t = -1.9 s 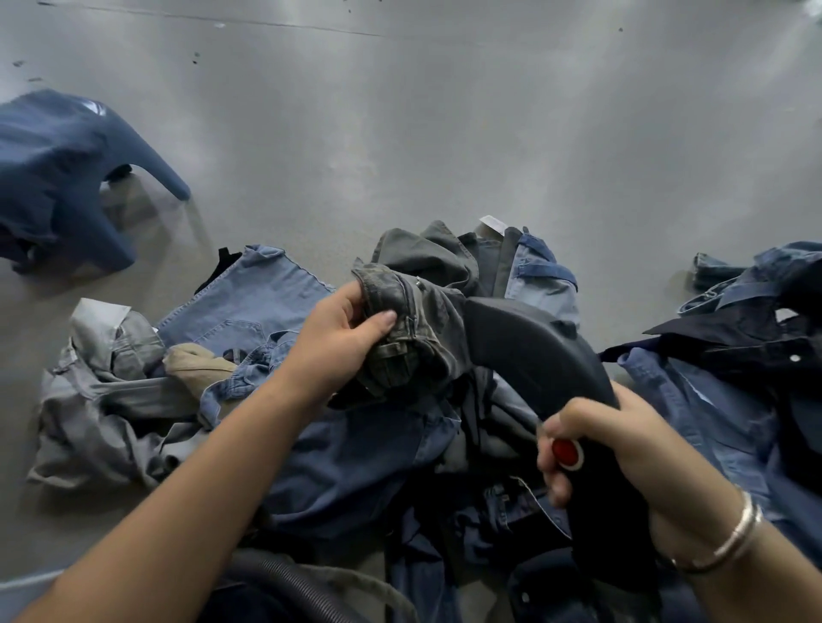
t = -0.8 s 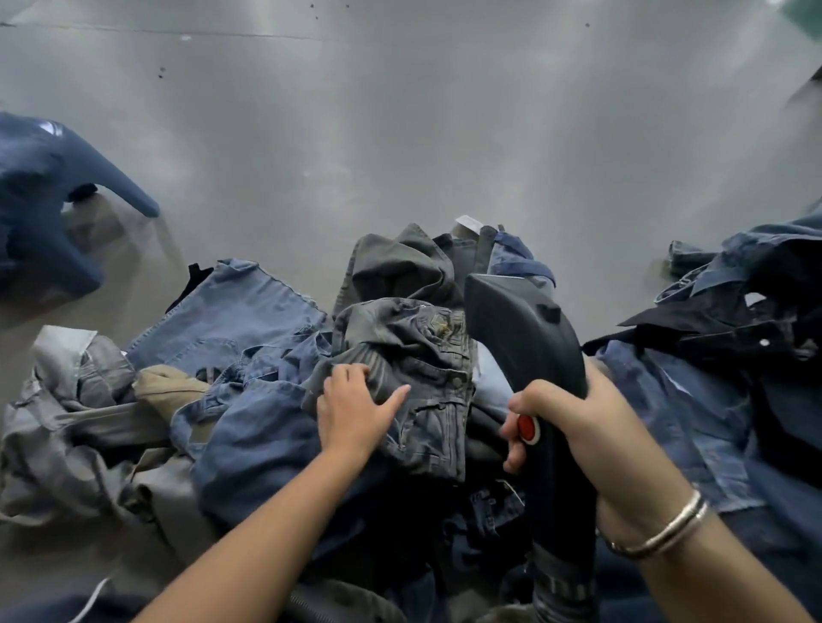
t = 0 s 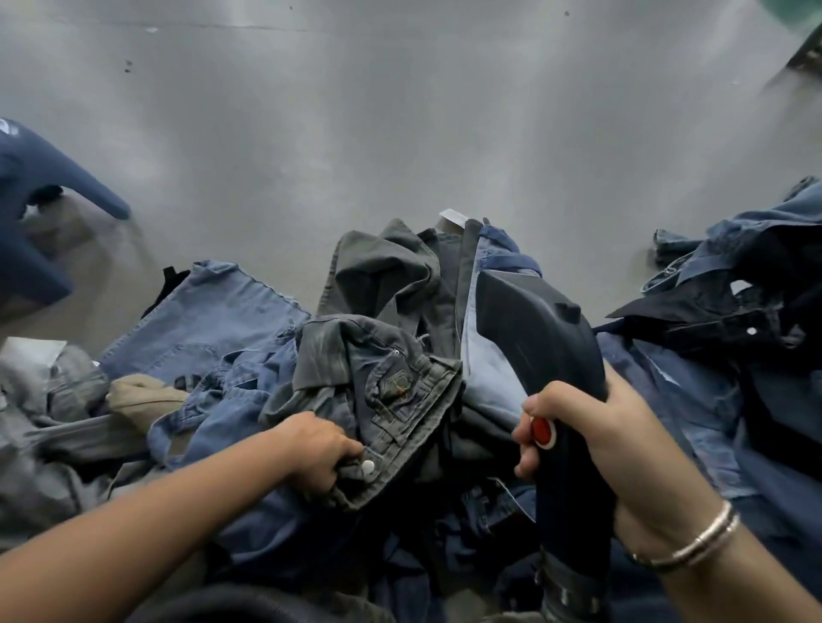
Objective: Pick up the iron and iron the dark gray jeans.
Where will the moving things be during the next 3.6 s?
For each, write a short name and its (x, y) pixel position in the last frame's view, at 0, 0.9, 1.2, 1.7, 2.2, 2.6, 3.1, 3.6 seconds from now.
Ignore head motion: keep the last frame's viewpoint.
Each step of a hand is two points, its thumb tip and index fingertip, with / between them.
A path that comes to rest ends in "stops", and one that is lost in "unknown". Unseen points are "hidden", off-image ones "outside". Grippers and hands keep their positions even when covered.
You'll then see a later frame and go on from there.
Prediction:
black handheld steam iron with red button: (565, 375) (545, 378) (565, 368) (536, 303) (585, 292) (568, 287) (580, 298) (532, 352)
dark gray jeans: (370, 379) (380, 395) (404, 397) (407, 414) (396, 410) (402, 423) (381, 362) (329, 313)
left hand: (339, 475)/(349, 462) (348, 417)/(369, 426) (327, 366)/(376, 392) (348, 398)/(393, 388) (292, 383)/(310, 389) (422, 385)/(397, 417) (324, 272)/(396, 279) (258, 237)/(311, 222)
right hand: (521, 411)/(524, 390) (498, 395)/(512, 371) (517, 385)/(528, 367) (490, 327)/(494, 308) (545, 307)/(543, 320) (538, 289)/(543, 311) (542, 312)/(542, 332) (496, 411)/(492, 373)

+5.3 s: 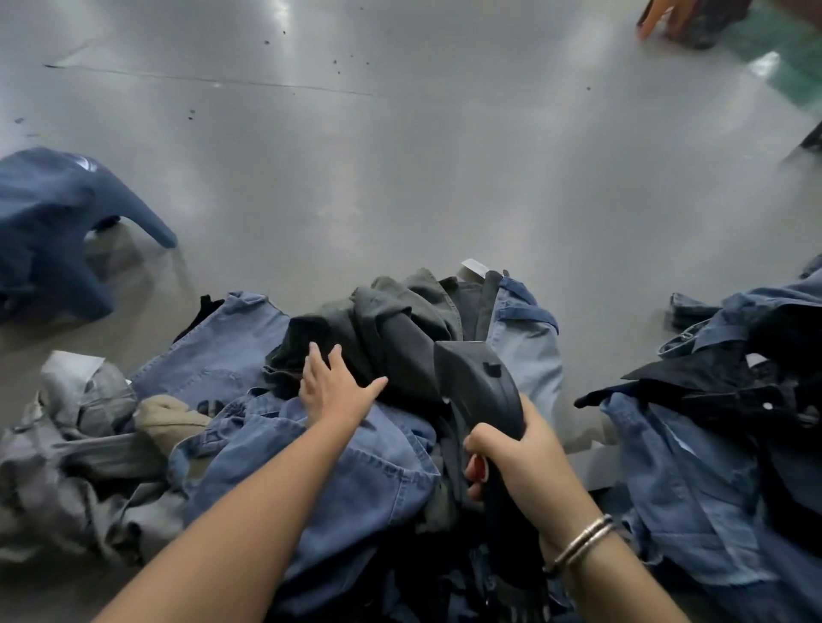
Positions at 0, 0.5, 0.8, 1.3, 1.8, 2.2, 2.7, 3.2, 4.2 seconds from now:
black handheld steam iron with red button: (491, 417) (492, 417) (479, 409) (456, 394) (447, 400) (423, 402) (420, 398) (403, 402) (534, 361)
dark gray jeans: (379, 340) (389, 335) (396, 331) (373, 361) (348, 454) (335, 479) (335, 475) (284, 429) (343, 371)
left hand: (382, 375)/(333, 346) (403, 362)/(369, 316) (374, 339)/(357, 306) (381, 419)/(370, 422) (348, 564)/(349, 554) (385, 469)/(369, 417) (338, 460)/(356, 437) (302, 442)/(311, 416) (259, 325)/(303, 317)
right hand: (464, 441)/(468, 422) (451, 443)/(474, 389) unknown

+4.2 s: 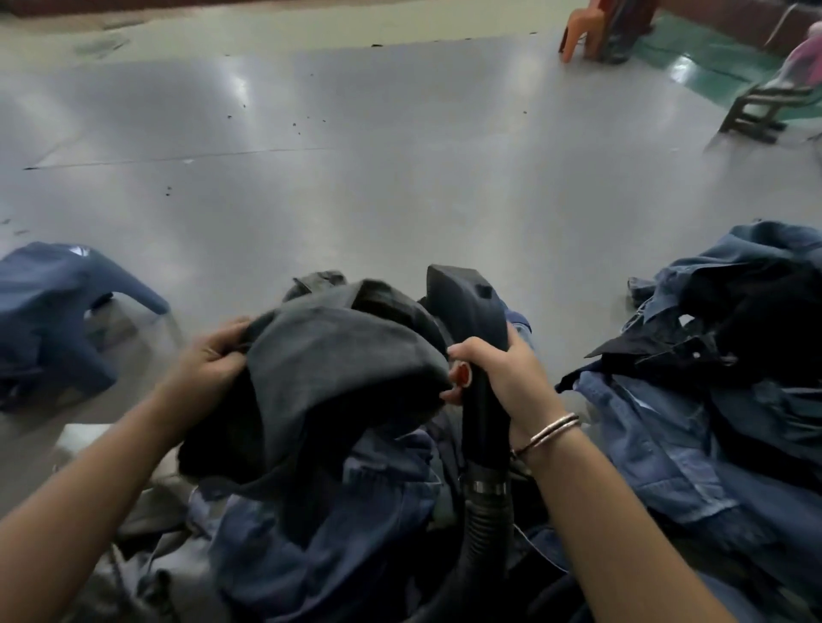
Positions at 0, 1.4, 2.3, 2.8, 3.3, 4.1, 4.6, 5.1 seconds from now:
black handheld steam iron with red button: (478, 344) (477, 372) (516, 367) (492, 372) (455, 397) (456, 330) (502, 314) (521, 314)
dark gray jeans: (327, 379) (265, 446) (270, 451) (272, 454) (263, 457) (337, 395) (348, 380) (340, 393)
left hand: (254, 355)/(289, 343) (369, 466)/(362, 422) (299, 562)/(313, 538) (379, 525)/(359, 500) (368, 457)/(361, 461) (312, 363)/(342, 349) (272, 343)/(321, 344) (273, 352)/(324, 363)
right hand: (445, 350)/(456, 334) (451, 387)/(451, 367) (483, 381)/(489, 374) (461, 390)/(466, 372) (422, 411)/(430, 379) (418, 367)/(424, 335) (466, 340)/(463, 316) (488, 335)/(488, 322)

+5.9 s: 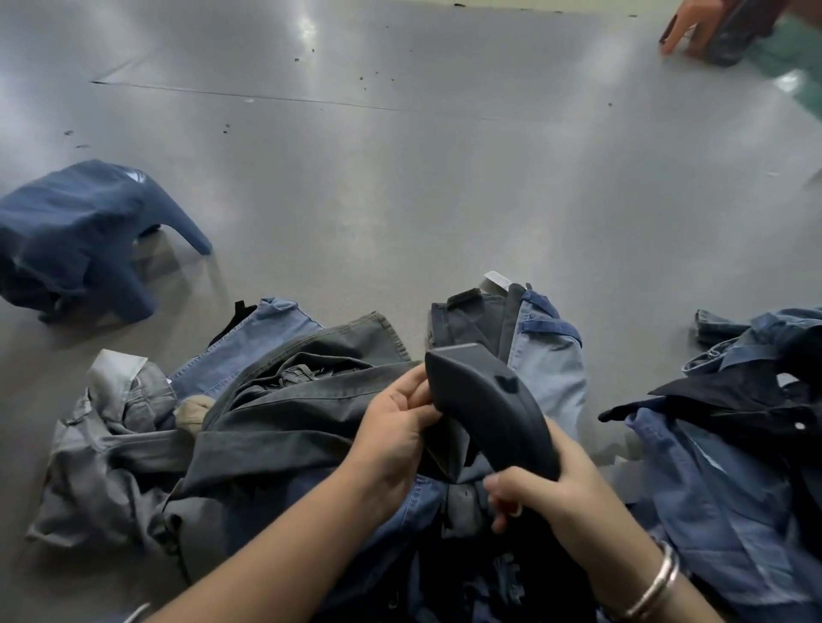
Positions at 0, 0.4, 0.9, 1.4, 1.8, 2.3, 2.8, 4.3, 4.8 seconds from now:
black handheld steam iron with red button: (514, 443) (544, 409) (558, 396) (524, 415) (499, 437) (481, 440) (496, 424) (511, 418) (498, 410)
dark gray jeans: (315, 417) (318, 411) (324, 422) (309, 420) (304, 436) (316, 427) (320, 448) (316, 415) (297, 427)
left hand: (440, 418)/(456, 367) (437, 423)/(456, 374) (460, 457)/(491, 411) (422, 435)/(449, 388) (330, 426)/(347, 390) (392, 438)/(391, 451) (403, 512)/(433, 484) (337, 433)/(355, 406) (419, 562)/(423, 530)
right hand: (484, 487)/(474, 431) (501, 440)/(518, 421) (516, 417)/(530, 403) (495, 447)/(504, 424) (469, 472)/(473, 444) (456, 478)/(460, 447) (470, 461)/(476, 435) (476, 447)/(490, 415) (474, 439)/(482, 412)

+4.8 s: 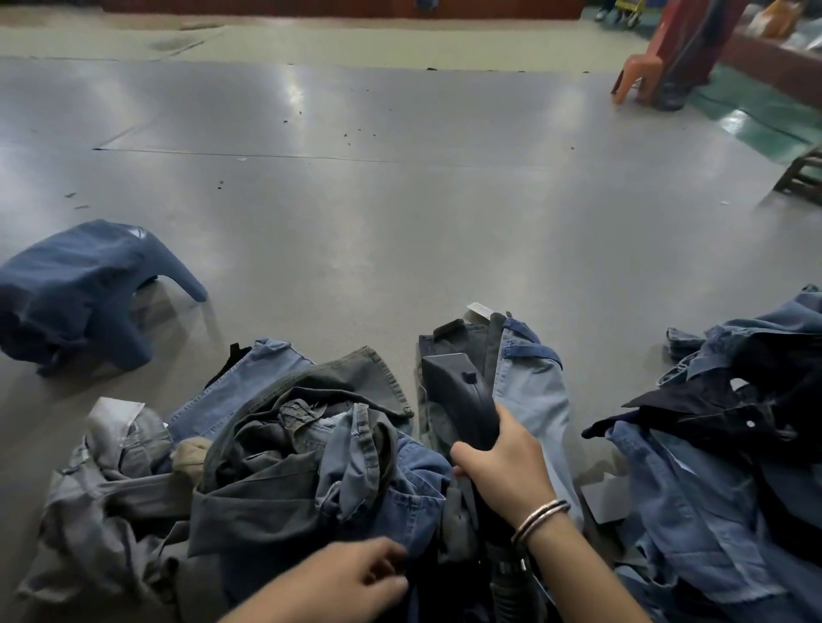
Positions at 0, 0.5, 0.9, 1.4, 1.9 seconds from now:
left hand: (409, 571)/(413, 543) (402, 590)/(402, 578) (406, 590)/(410, 577) (407, 592)/(412, 555) unknown
right hand: (454, 450)/(459, 424) (451, 463)/(456, 411) (452, 456)/(462, 399) (458, 432)/(474, 421) unknown

